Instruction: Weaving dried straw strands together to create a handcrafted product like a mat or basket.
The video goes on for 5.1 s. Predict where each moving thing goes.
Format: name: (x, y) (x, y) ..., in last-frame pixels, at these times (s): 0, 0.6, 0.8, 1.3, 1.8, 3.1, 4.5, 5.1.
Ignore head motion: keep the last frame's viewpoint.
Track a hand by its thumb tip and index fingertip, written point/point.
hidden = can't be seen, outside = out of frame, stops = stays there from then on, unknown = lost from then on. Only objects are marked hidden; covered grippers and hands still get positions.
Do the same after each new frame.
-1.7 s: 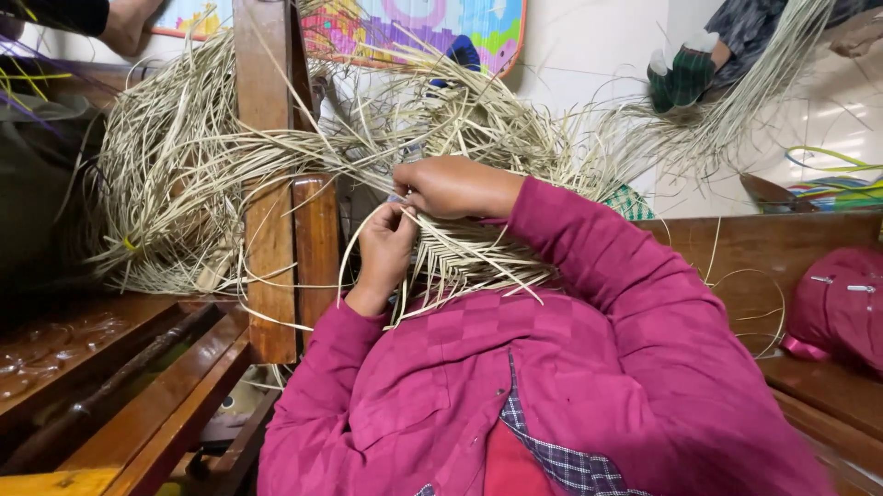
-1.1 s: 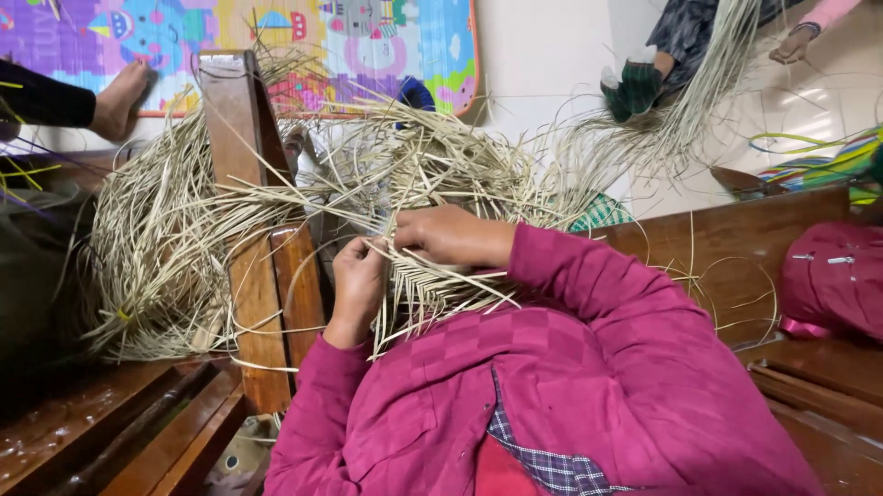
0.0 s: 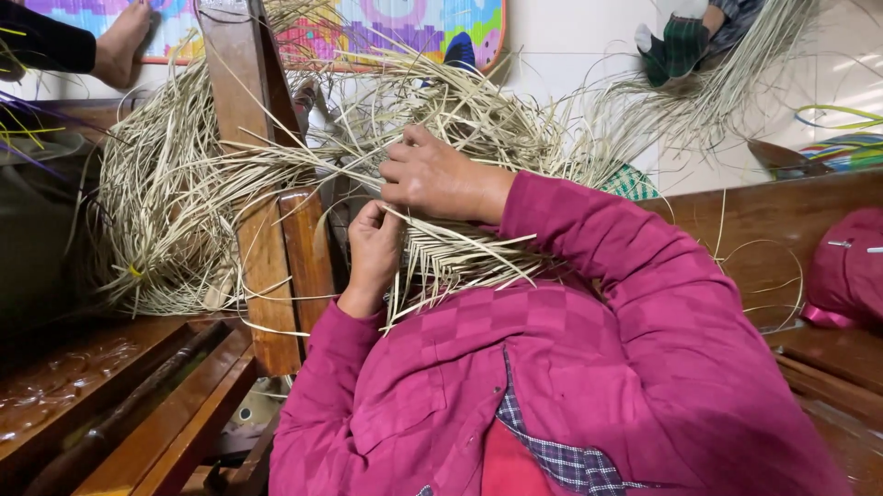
partly woven straw basket: (466, 218) (467, 193) (461, 204) (461, 194) (463, 177) (454, 180) (485, 220) (485, 199)
left hand: (399, 204)/(401, 213) (397, 205)/(395, 209) (399, 204)/(396, 208) (398, 204)/(395, 213) (354, 177)/(359, 179) (166, 161)/(179, 145) (397, 199)/(410, 200) (323, 169)/(342, 172)
right hand: (379, 199)/(397, 193) (451, 33)/(453, 40) (397, 207)/(398, 199) (393, 227)/(397, 207) (414, 243)/(412, 219) (419, 247)/(418, 227) (407, 190)/(414, 188) (556, 72)/(525, 61)

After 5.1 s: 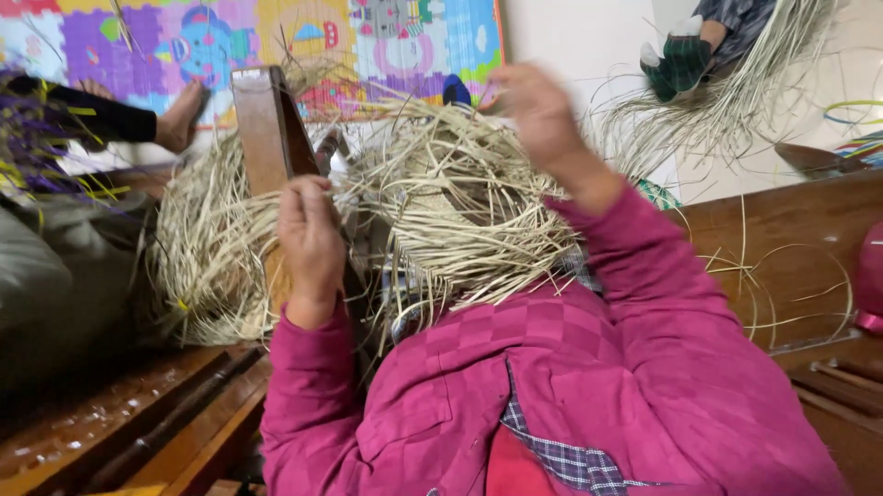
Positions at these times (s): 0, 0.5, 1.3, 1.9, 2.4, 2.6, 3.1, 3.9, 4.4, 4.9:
partly woven straw basket: (462, 207) (462, 207) (471, 221) (481, 201) (479, 201) (476, 195) (476, 194) (474, 204) (475, 199) (462, 188)
left hand: (315, 188)/(332, 190) (222, 202)/(194, 192) (396, 215)/(397, 226) (404, 215)/(412, 227) (400, 225)/(406, 233) (401, 224)/(406, 232) (400, 217)/(407, 228) (402, 217)/(410, 226) (407, 209)/(413, 224) (402, 209)/(411, 218)
right hand: (512, 86)/(486, 80) (557, 167)/(542, 143) (459, 195)/(457, 191) (553, 149)/(544, 141) (540, 169)/(532, 162) (543, 156)/(532, 151) (594, 140)/(593, 146) (570, 180)/(569, 181) (505, 146)/(500, 144) (455, 229)/(458, 223)

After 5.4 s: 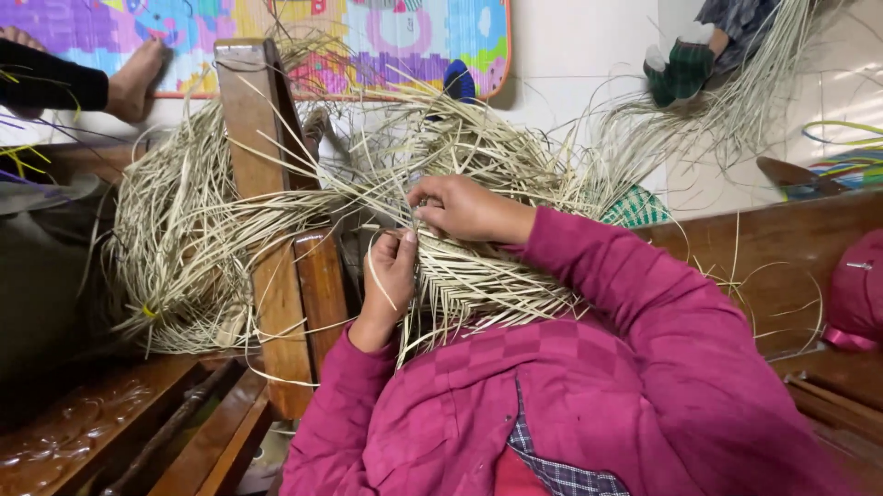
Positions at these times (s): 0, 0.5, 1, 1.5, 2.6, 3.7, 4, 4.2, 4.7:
left hand: (408, 233)/(416, 239) (404, 240)/(410, 254) (409, 233)/(409, 247) (405, 231)/(407, 237) (403, 233)/(404, 222) (411, 234)/(413, 235) (408, 232)/(412, 233) (416, 224)/(419, 231) (421, 222)/(421, 241)
right hand: (417, 216)/(410, 210) (394, 240)/(387, 241) (431, 223)/(427, 218) (435, 228)/(424, 218) (423, 238)/(412, 230) (394, 227)/(395, 219) (410, 225)/(416, 218) (406, 228)/(407, 220) (435, 237)/(428, 236)

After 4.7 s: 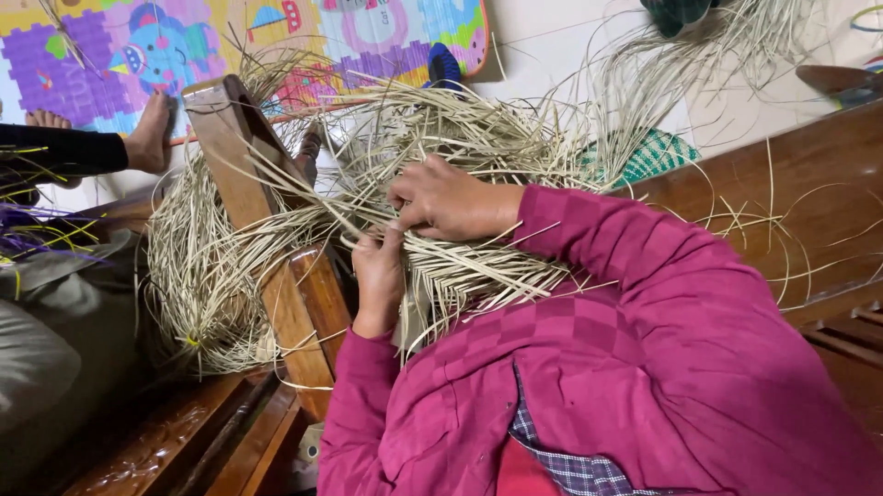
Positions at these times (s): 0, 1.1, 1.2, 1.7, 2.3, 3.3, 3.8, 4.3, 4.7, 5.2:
left hand: (402, 219)/(407, 238) (400, 215)/(405, 216) (399, 216)/(404, 219) (395, 222)/(398, 227) (397, 218)/(399, 219) (401, 216)/(399, 214) (405, 223)/(405, 219) (401, 209)/(405, 212) stops
right hand: (415, 233)/(407, 233) (394, 222)/(396, 215) (404, 226)/(405, 214) (418, 223)/(428, 215) (416, 213)/(406, 217) (381, 203)/(389, 203) (382, 217)/(386, 209) (415, 208)/(420, 208) (405, 192)/(398, 189) (372, 192)/(382, 196)

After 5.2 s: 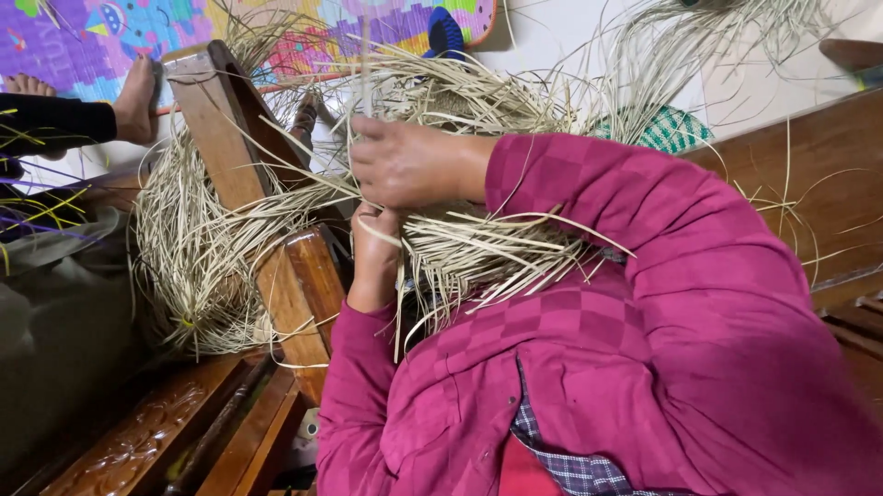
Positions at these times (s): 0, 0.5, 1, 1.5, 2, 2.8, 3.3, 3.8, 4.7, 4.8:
right hand: (370, 175)/(381, 180) (405, 180)/(403, 177) (404, 194)/(407, 180) (422, 179)/(433, 182) (432, 189)/(441, 196) (470, 175)/(464, 140) (476, 164)/(456, 149) (426, 186)/(434, 192) (436, 185)/(439, 186) (437, 187)/(437, 185)

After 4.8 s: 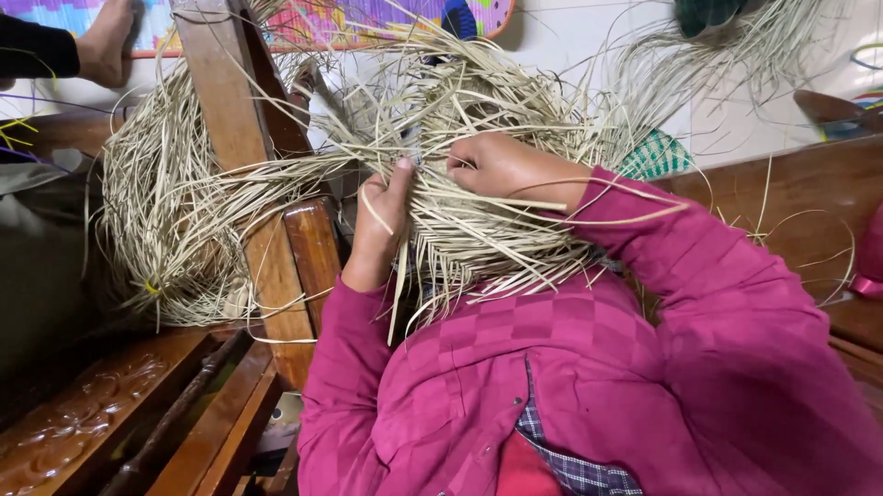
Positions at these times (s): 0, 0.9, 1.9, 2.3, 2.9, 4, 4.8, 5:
partly woven straw basket: (483, 193) (475, 163) (474, 163) (472, 165) (478, 166) (491, 165) (475, 161) (469, 160)
left hand: (408, 169)/(412, 194) (391, 217)/(397, 214) (392, 218)/(396, 214) (387, 218)/(390, 214) (389, 213)/(398, 210) (421, 170)/(417, 177) stops
right hand: (452, 176)/(450, 174) (450, 186)/(452, 184) (448, 187)/(452, 189) (448, 191)/(451, 192) (462, 193)/(463, 190) (453, 244)/(440, 243) (439, 177)/(449, 176) (430, 180)/(438, 177)

